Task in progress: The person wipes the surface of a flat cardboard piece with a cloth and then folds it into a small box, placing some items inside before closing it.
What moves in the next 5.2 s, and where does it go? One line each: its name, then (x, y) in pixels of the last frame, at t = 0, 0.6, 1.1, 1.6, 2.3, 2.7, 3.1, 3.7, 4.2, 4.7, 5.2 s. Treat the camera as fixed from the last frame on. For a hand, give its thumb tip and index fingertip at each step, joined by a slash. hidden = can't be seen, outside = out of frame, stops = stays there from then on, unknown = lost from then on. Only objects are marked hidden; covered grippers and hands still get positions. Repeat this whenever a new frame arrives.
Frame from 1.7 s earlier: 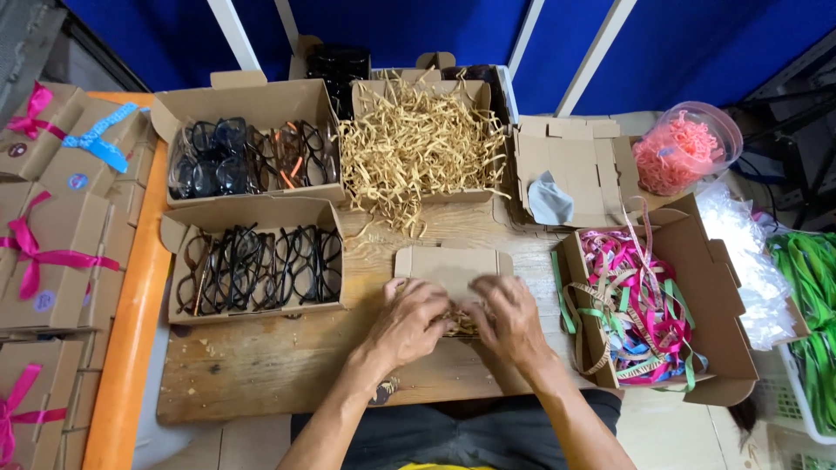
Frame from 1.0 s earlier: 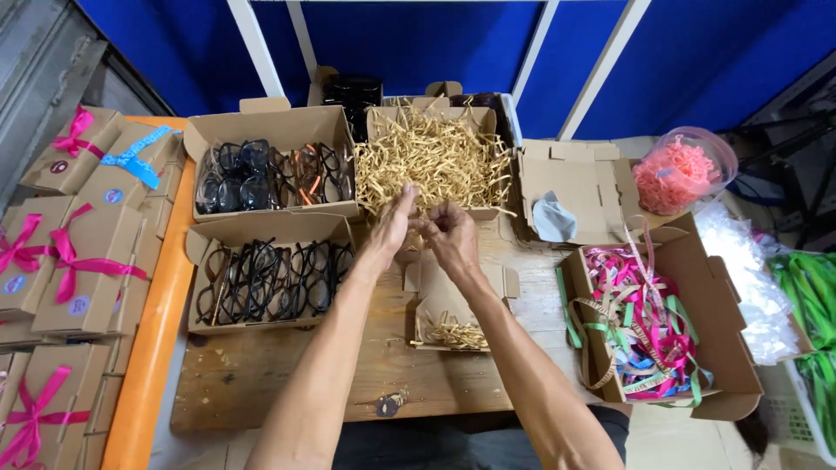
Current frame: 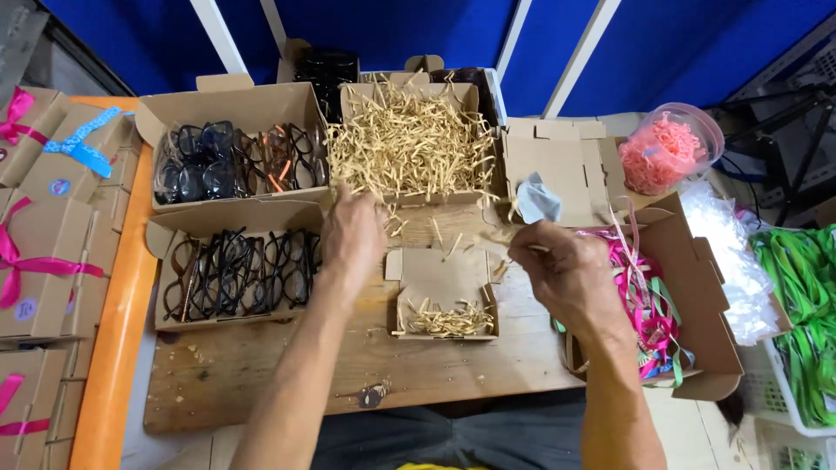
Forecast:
handful of tan shredded paper: (389, 222) (465, 248) (439, 259) (426, 303) (422, 318) (440, 325) (442, 325) (452, 321) (453, 323) (444, 323) (444, 319)
left hand: (383, 221)/(389, 213) (452, 259)/(448, 260) (440, 230)/(438, 231) (420, 310)/(425, 305) (407, 330)/(412, 330) (406, 331)/(417, 339) (410, 331)/(415, 337) (421, 335)/(420, 333) (420, 329)/(417, 334) (421, 324)/(419, 334) (439, 328)/(443, 318)
right hand: (518, 256)/(511, 252) (487, 248)/(483, 234) (453, 247)/(437, 246) (437, 314)/(435, 292) (422, 340)/(425, 340) (433, 346)/(455, 304) (453, 286)/(458, 273) (435, 182)/(428, 184) (475, 280)/(470, 277) (452, 317)/(444, 314) (447, 344)/(452, 329)

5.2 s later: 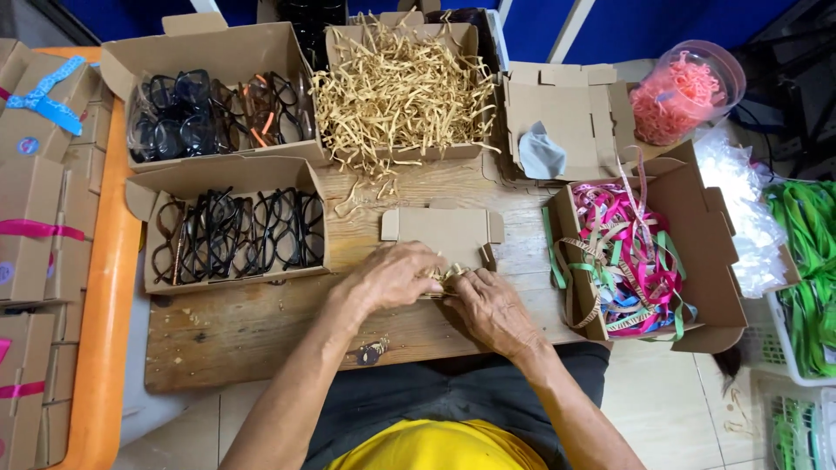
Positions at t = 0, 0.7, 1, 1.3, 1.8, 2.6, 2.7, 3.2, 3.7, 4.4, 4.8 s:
handful of tan shredded paper: (443, 277) (445, 279) (446, 286) (449, 276) (440, 292) (444, 294) (444, 291) (448, 284) (428, 287) (436, 289) (447, 289)
left hand: (438, 286)/(442, 276) (423, 290)/(422, 292) (424, 296)/(425, 298) (425, 286)/(423, 296) (425, 286)/(431, 293) (436, 291)/(434, 295) (431, 292)/(427, 300) (446, 309)/(447, 284) (381, 286)/(389, 264) (410, 297)/(410, 299) (404, 301)/(414, 305)
right hand: (447, 302)/(451, 286) (453, 295)/(455, 277) (456, 298)/(458, 293) (459, 299)/(446, 284) (452, 301)/(448, 292) (460, 301)/(456, 302) (462, 299)/(458, 302) (456, 303)/(451, 290) (465, 298)/(457, 305) (463, 298)/(457, 302) (467, 301)/(476, 300)

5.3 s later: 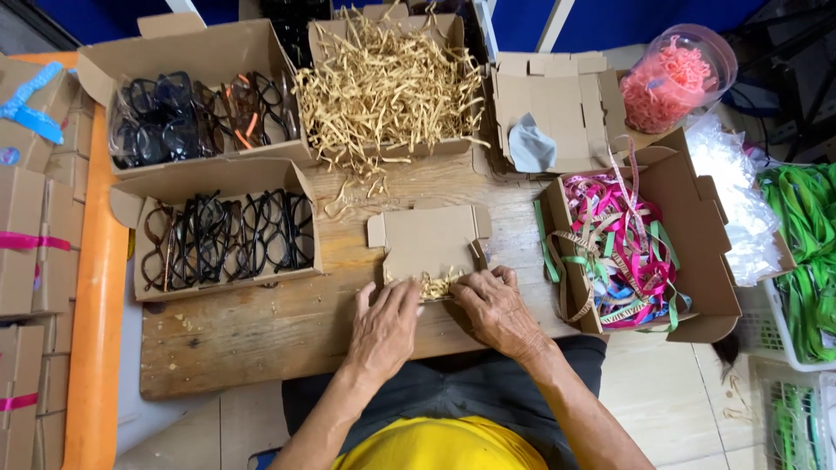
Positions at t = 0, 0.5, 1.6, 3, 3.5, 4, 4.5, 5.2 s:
handful of tan shredded paper: (436, 285) (433, 291) (436, 287) (424, 288) (415, 284) (420, 288) (432, 289) (427, 290)
left hand: (420, 309)/(420, 285) (431, 308)/(420, 294) (415, 305)/(421, 294) (412, 318)/(404, 282) (420, 323)/(408, 304) (422, 316)/(410, 306) (410, 311)/(407, 308) (424, 313)/(416, 275)
right hand: (453, 300)/(453, 296) (456, 300)/(454, 301) (475, 290)/(465, 301) (441, 319)/(448, 274) (433, 307)/(425, 290) (432, 304)/(421, 296) (461, 302)/(453, 285) (436, 307)/(445, 275)

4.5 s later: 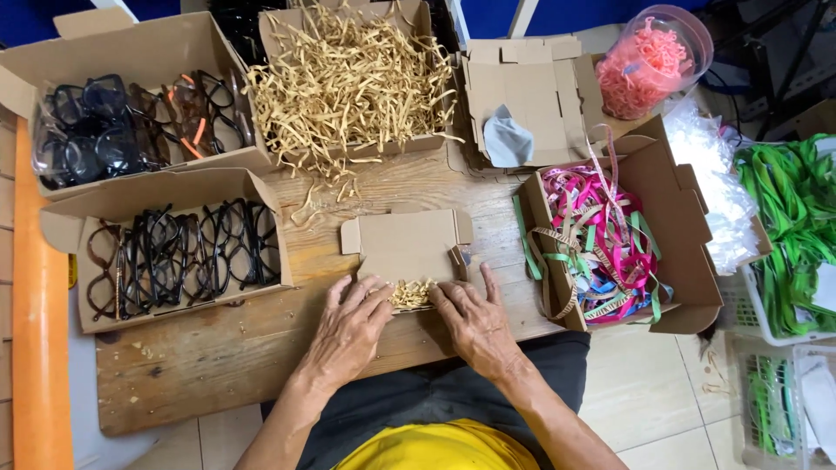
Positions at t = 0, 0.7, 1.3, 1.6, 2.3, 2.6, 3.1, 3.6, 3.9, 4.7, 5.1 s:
small open cardboard box: (409, 261) (408, 264) (403, 235) (405, 234) (414, 230) (399, 236) (405, 236) (406, 239) (404, 240) stops
handful of tan shredded paper: (411, 294) (406, 297) (409, 271) (408, 271) (406, 269) (414, 267) (401, 271) (390, 272) (407, 274) stops
left hand: (389, 318)/(386, 315) (404, 322)/(393, 281) (397, 291)/(400, 276) (399, 288)/(399, 273) (390, 281)/(395, 267) (405, 288)/(400, 254) (403, 290)/(396, 279) (399, 290)/(377, 278) (405, 293)/(378, 280) (395, 291)/(383, 259) (397, 292)/(377, 244)
right hand: (442, 306)/(433, 289) (416, 314)/(424, 279) (422, 278)/(418, 271) (416, 284)/(419, 257) (305, 213)/(306, 201) (417, 230)/(411, 214) (419, 285)/(413, 273) (395, 292)/(391, 280) (423, 285)/(433, 244) (423, 292)/(422, 256) (434, 279)/(456, 233)

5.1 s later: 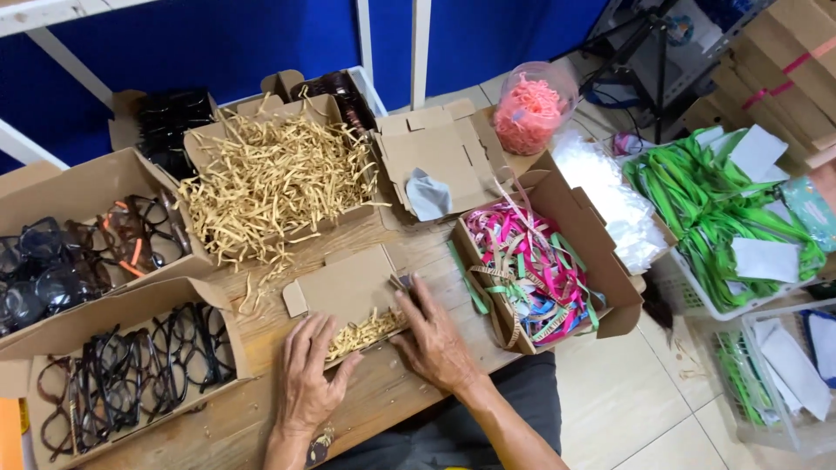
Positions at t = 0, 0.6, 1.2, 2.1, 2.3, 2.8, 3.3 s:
small open cardboard box: (350, 304) (350, 301) (350, 305) (369, 304) (369, 303) (368, 308) (384, 248)
light blue cloth: (427, 195) (427, 195) (427, 195) (422, 196) (420, 203) (432, 327) (432, 327)
handful of tan shredded paper: (362, 334) (362, 334) (362, 334) (362, 334) (362, 334) (362, 334) (382, 285)
left hand: (359, 357)/(331, 317) (346, 358)/(297, 321) (330, 355)/(293, 323) (347, 359)/(324, 324) (348, 357)/(325, 325) (347, 361)/(325, 329) (346, 372)/(281, 326)
right hand: (391, 336)/(399, 290) (399, 348)/(405, 298) (409, 332)/(406, 312) (433, 190)/(446, 190) (438, 197)/(440, 187) (419, 344)/(414, 330) (439, 303)/(439, 296)

